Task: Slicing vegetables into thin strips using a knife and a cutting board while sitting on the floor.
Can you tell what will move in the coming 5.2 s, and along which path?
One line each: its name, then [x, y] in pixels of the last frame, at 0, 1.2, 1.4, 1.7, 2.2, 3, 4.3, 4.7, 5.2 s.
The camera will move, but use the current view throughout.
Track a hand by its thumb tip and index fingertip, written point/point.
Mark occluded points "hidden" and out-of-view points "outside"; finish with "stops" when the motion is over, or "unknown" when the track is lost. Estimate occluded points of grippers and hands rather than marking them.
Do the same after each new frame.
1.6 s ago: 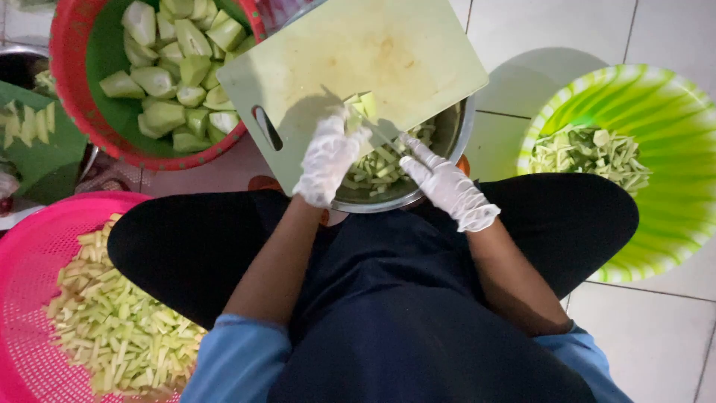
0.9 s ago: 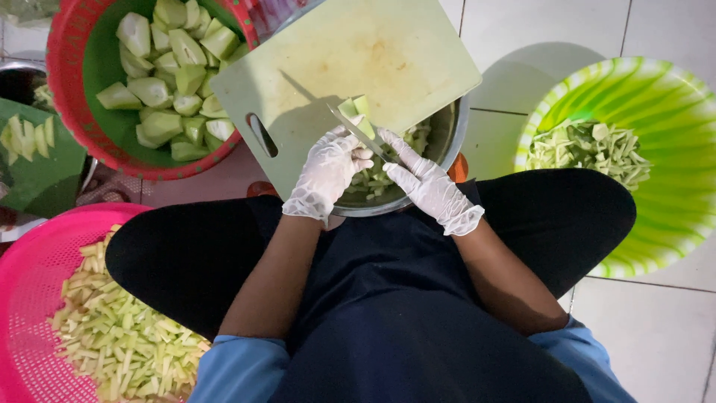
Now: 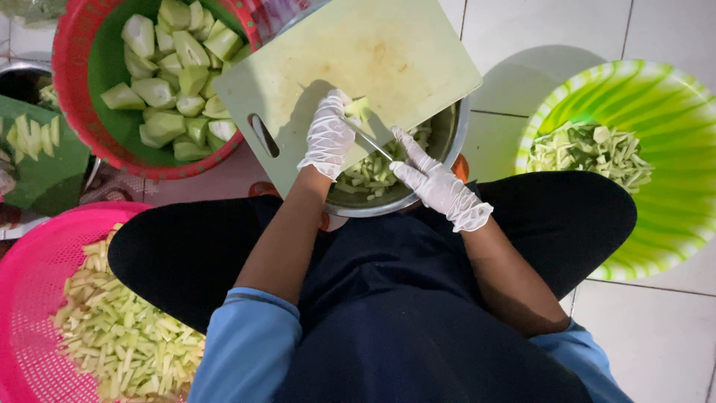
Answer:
kitchen knife with pale handle: [383, 152] [407, 131] [417, 126] [414, 128] [408, 130] [402, 140] [436, 127] [439, 108] [407, 104]
small pale green vegetable piece: [357, 110] [364, 101] [366, 99] [372, 99] [376, 107] [371, 107] hidden hidden hidden
left hand: [352, 114]/[346, 99] [367, 104]/[350, 90] [372, 108]/[358, 93] [380, 100]/[369, 87] [381, 104]/[375, 89] [378, 111]/[374, 96] [397, 158]/[403, 138] [196, 61]/[195, 59] [209, 114]/[186, 85]
right hand: [395, 170]/[396, 133] [418, 148]/[412, 118] [427, 143]/[422, 115] [423, 142]/[420, 114] [419, 145]/[418, 116] [409, 153]/[406, 121] [435, 143]/[431, 107] [446, 108]/[442, 102] [406, 114]/[398, 103]

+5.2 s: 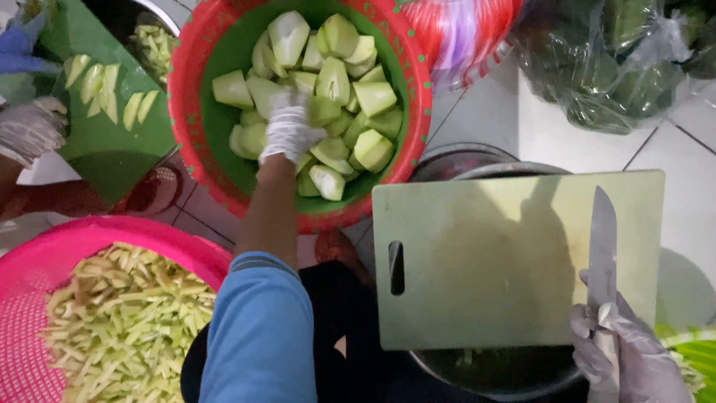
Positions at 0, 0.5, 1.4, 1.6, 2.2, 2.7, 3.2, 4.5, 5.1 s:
kitchen knife with pale handle: [603, 297] [635, 335] [558, 321] [571, 337] [563, 328] [569, 341] [556, 331] [624, 337] [631, 374]
peeled green chayote chunk: [319, 111] [360, 92] [528, 273] [525, 271] [537, 291] [522, 294] [519, 288] [566, 287] [556, 312]
left hand: [313, 132]/[303, 91] [340, 85]/[343, 60] [492, 262]/[497, 217] [488, 273]/[493, 231] [492, 280]/[499, 236] [479, 252]/[464, 211] [491, 278]/[479, 231] [557, 242]/[540, 200] [565, 300]/[562, 283]
right hand: [605, 317]/[581, 277] [637, 338]/[622, 341] [557, 352]/[558, 315] [571, 370]/[575, 322] [563, 361]/[572, 314] [564, 369]/[568, 323] [565, 368]/[559, 320] [631, 356]/[635, 309] [614, 391]/[644, 342]

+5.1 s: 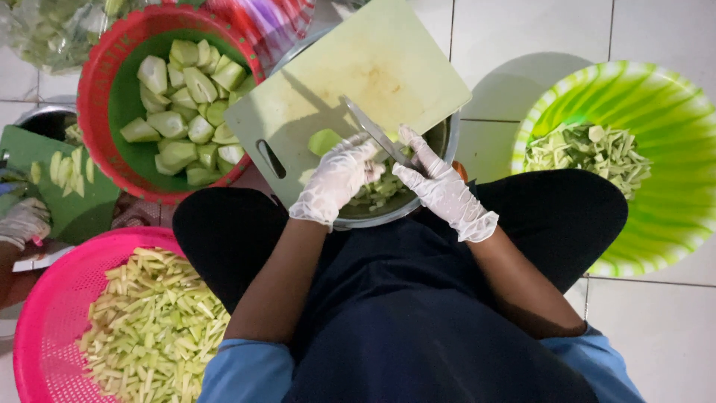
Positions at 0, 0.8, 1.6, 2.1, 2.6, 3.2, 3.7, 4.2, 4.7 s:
kitchen knife with pale handle: [401, 158] [388, 171] [395, 167] [390, 179] [390, 167] [379, 172] [385, 172] [391, 178] [383, 183]
thin chayote wedge: [378, 156] [389, 184] [387, 182] [376, 162] [380, 176] [382, 182] [388, 171] [373, 162] [381, 171]
left hand: [370, 144]/[370, 136] [386, 176]/[388, 177] [381, 167]/[384, 154] [370, 157]/[375, 143] [377, 180]/[378, 167] [379, 193]/[375, 187] [378, 170]/[384, 162] [357, 158]/[359, 148] [369, 166]/[374, 155]
right hand: [393, 174]/[399, 133] [401, 192]/[398, 162] [393, 182]/[392, 151] [394, 195]/[387, 158] [393, 187]/[388, 153] [385, 192]/[380, 159] [396, 185]/[387, 162] [389, 191]/[384, 152] [390, 200]/[389, 168]

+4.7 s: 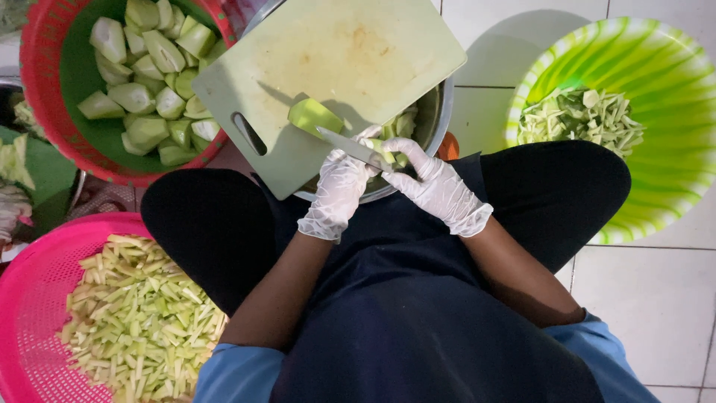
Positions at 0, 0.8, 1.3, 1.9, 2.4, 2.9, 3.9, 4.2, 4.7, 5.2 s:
kitchen knife with pale handle: [383, 165] [377, 157] [386, 134] [381, 133] [359, 123] [364, 130] [355, 132] [354, 135] [360, 143] [354, 135]
peeled green chayote chunk: [314, 119] [314, 119] [314, 119] [329, 108] [328, 110] [329, 115] [329, 119] stops
thin chayote wedge: [380, 151] [390, 163] hidden hidden hidden hidden hidden hidden hidden hidden
left hand: [367, 146]/[373, 134] [375, 164]/[370, 149] [335, 159]/[333, 144] [338, 133]/[309, 97] [338, 138]/[312, 102] [338, 133]/[313, 103] [338, 136]/[314, 104] [337, 137]/[313, 106] [336, 140]/[313, 107] [337, 141]/[317, 110]
right hand: [390, 182]/[388, 148] [376, 172]/[388, 155] [393, 156]/[389, 134] [383, 153]/[376, 122] [388, 161]/[364, 125] [387, 168]/[371, 130] [385, 173]/[368, 138] stops

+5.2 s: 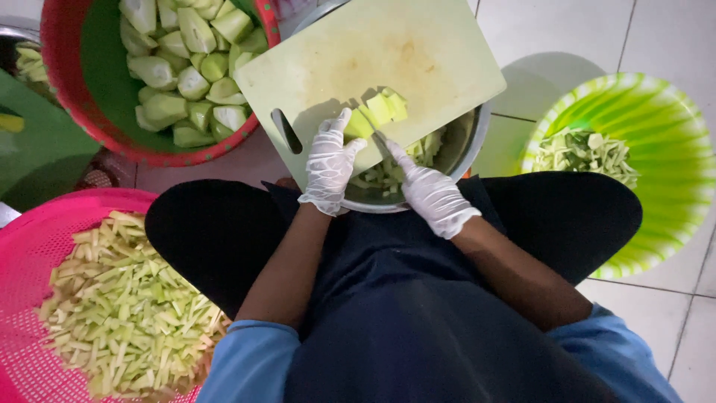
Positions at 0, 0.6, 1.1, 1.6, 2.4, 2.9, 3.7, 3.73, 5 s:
kitchen knife with pale handle: [386, 142] [382, 145] [376, 144] [380, 157] [385, 159] [371, 155] [383, 153] [384, 155] [372, 154]
peeled green chayote chunk: [358, 124] [353, 131] [351, 131] [347, 137] [349, 135] [351, 135] [356, 138] [357, 139] [350, 132]
left hand: [365, 146]/[349, 113] [357, 148]/[340, 116] [355, 150]/[342, 121] [355, 148]/[340, 122] [356, 150]/[341, 127] [359, 150]/[342, 129] [362, 153]/[347, 127] [362, 154]/[347, 128] [350, 139]/[342, 135]
right hand: [410, 184]/[394, 148] [404, 180]/[391, 143] [405, 182]/[384, 147] [399, 184]/[383, 150] [401, 182]/[384, 151] [404, 188]/[381, 151] [416, 192]/[398, 159] [416, 192]/[398, 159] [399, 190]/[383, 157]

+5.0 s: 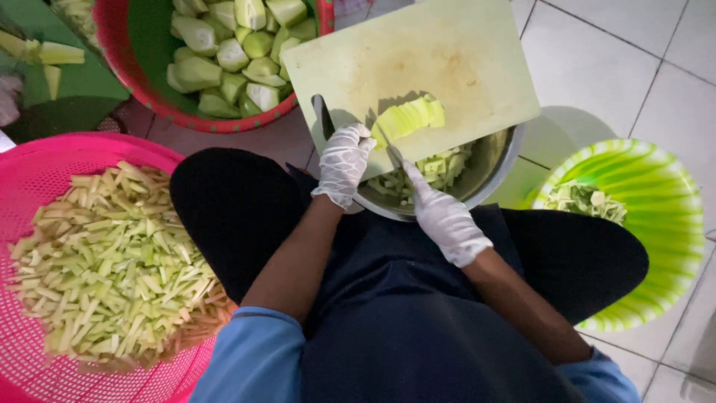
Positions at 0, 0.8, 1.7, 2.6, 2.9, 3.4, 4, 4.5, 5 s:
kitchen knife with pale handle: [398, 160] [400, 172] [414, 176] [409, 177] [423, 166] [541, 183] [681, 203] [451, 192] [438, 182]
peeled green chayote chunk: [378, 135] [372, 143] [383, 126] [407, 117] stops
left hand: [376, 142]/[369, 137] [365, 137]/[354, 123] [364, 140]/[357, 128] [411, 173]/[402, 164] [417, 168]/[414, 158] [420, 147]/[425, 137] [433, 162]/[429, 131] [431, 162]/[431, 141] [432, 182]/[421, 157]
right hand: [418, 200]/[408, 165] [412, 201]/[403, 168] [417, 195]/[411, 164] [407, 194]/[413, 157] [420, 181]/[424, 162] unknown

